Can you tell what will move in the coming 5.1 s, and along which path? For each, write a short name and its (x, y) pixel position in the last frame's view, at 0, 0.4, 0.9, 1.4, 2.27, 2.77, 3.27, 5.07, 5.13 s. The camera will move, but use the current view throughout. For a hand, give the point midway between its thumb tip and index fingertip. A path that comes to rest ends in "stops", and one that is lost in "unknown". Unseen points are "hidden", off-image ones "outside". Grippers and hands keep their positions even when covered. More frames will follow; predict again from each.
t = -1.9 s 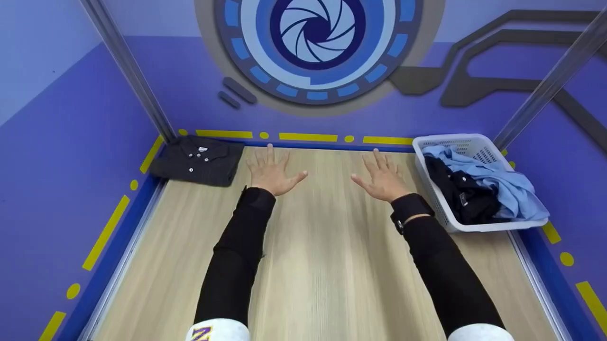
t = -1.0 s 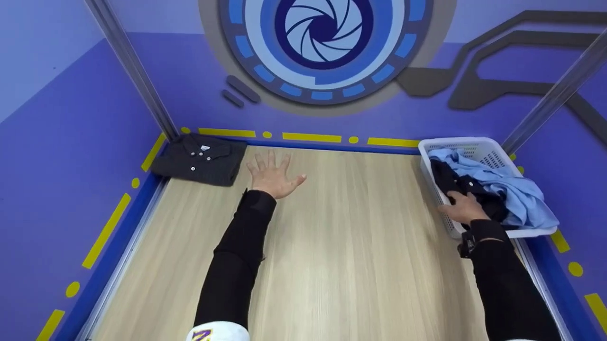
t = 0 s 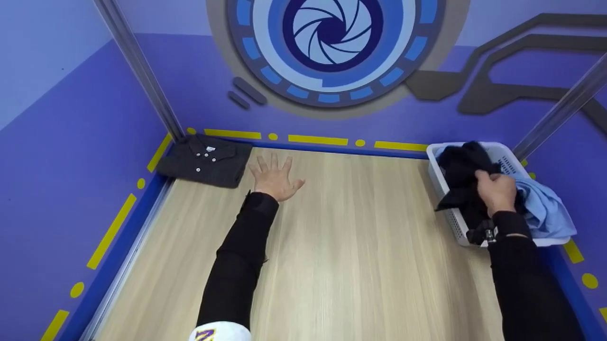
black button-up shirt: (469, 182) (467, 158) (403, 153) (380, 187) (357, 203) (348, 202) (341, 201) (313, 223) (316, 222)
right hand: (479, 181) (487, 137) (426, 131) (372, 169) (376, 188) (391, 213) (426, 209) (463, 223) (460, 221)

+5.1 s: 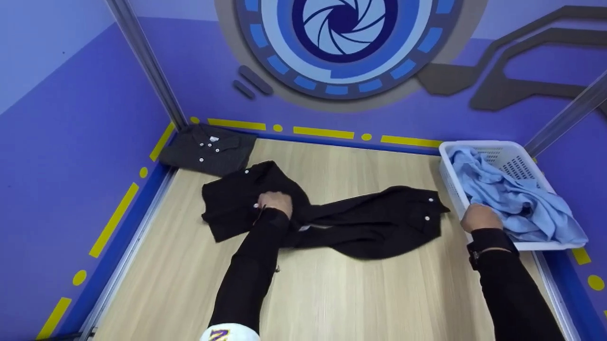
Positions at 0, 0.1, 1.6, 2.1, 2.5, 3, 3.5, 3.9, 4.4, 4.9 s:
black button-up shirt: (318, 218) (321, 216) (342, 210) (355, 207) (351, 195) (345, 190) (346, 185) (340, 188) (343, 171) (345, 163)
left hand: (286, 210) (294, 207) (366, 179) (370, 156) (329, 158) (313, 147) (300, 163) (284, 154) (297, 153) (289, 131)

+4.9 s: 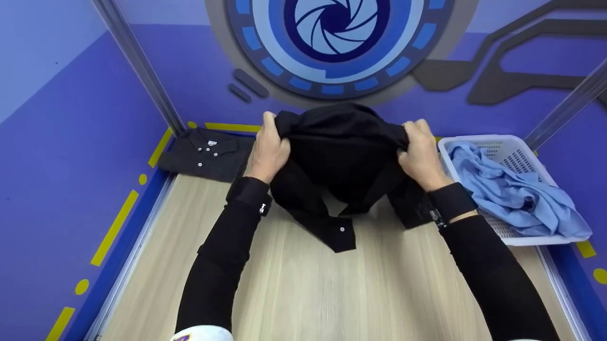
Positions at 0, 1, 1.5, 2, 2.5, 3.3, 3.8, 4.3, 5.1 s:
black button-up shirt: (341, 163) (341, 218) (340, 200) (332, 205) (334, 207) (329, 221) (329, 224) (339, 233) (338, 232)
left hand: (284, 133) (275, 165) (271, 143) (312, 225) (315, 254) (285, 256) (288, 246) (290, 256) (295, 229)
right hand: (406, 144) (408, 160) (413, 147) (379, 212) (367, 259) (385, 261) (390, 259) (404, 223) (377, 242)

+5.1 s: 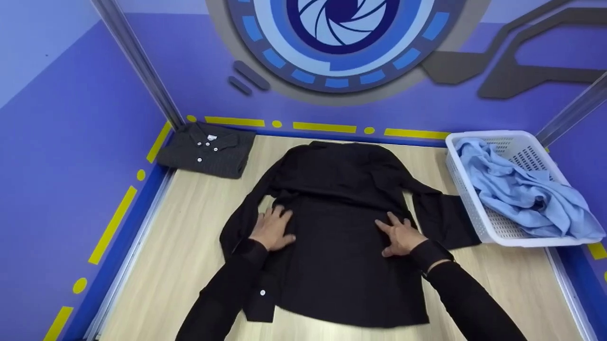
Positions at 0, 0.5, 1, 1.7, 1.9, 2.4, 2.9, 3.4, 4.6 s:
left hand: (297, 227) (336, 201) (340, 211) (331, 182) (339, 174) (349, 177) (345, 157) (344, 174) (305, 214)
right hand: (381, 241) (383, 239) (379, 219) (381, 243) (383, 246) (384, 247) (384, 246) (379, 234) (374, 231)

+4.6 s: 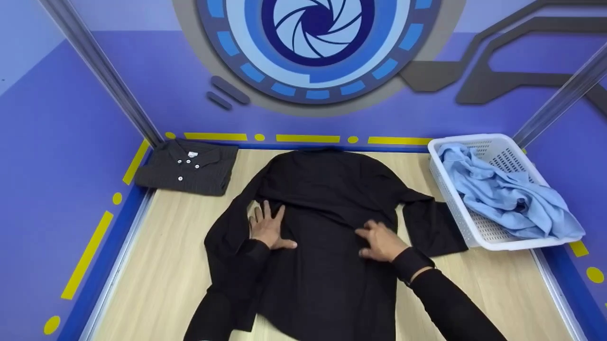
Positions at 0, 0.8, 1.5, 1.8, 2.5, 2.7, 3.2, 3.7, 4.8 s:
black button-up shirt: (327, 239) (328, 241) (337, 241) (336, 243) (337, 243) (338, 242) (339, 244) (351, 242) (352, 242)
left hand: (293, 229) (239, 242) (288, 203) (318, 209) (309, 231) (298, 229) (267, 252) (307, 261) (322, 237)
right hand: (363, 242) (369, 246) (315, 249) (319, 233) (331, 230) (344, 215) (372, 177) (397, 161) (332, 242)

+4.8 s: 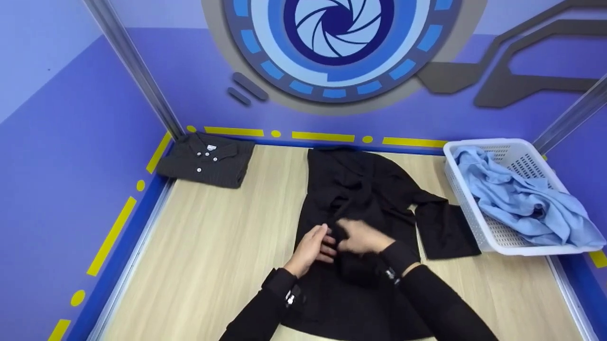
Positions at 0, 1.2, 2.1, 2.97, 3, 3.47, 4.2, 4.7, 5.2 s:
black button-up shirt: (362, 239) (361, 238) (358, 239) (357, 241) (357, 241) (357, 239) (357, 240) (358, 241) (350, 243)
left hand: (333, 232) (330, 223) (327, 193) (319, 206) (319, 207) (334, 195) (344, 185) (325, 255) (307, 265)
right hand: (342, 238) (345, 245) (346, 252) (334, 285) (334, 286) (357, 269) (359, 269) (409, 253) (417, 252)

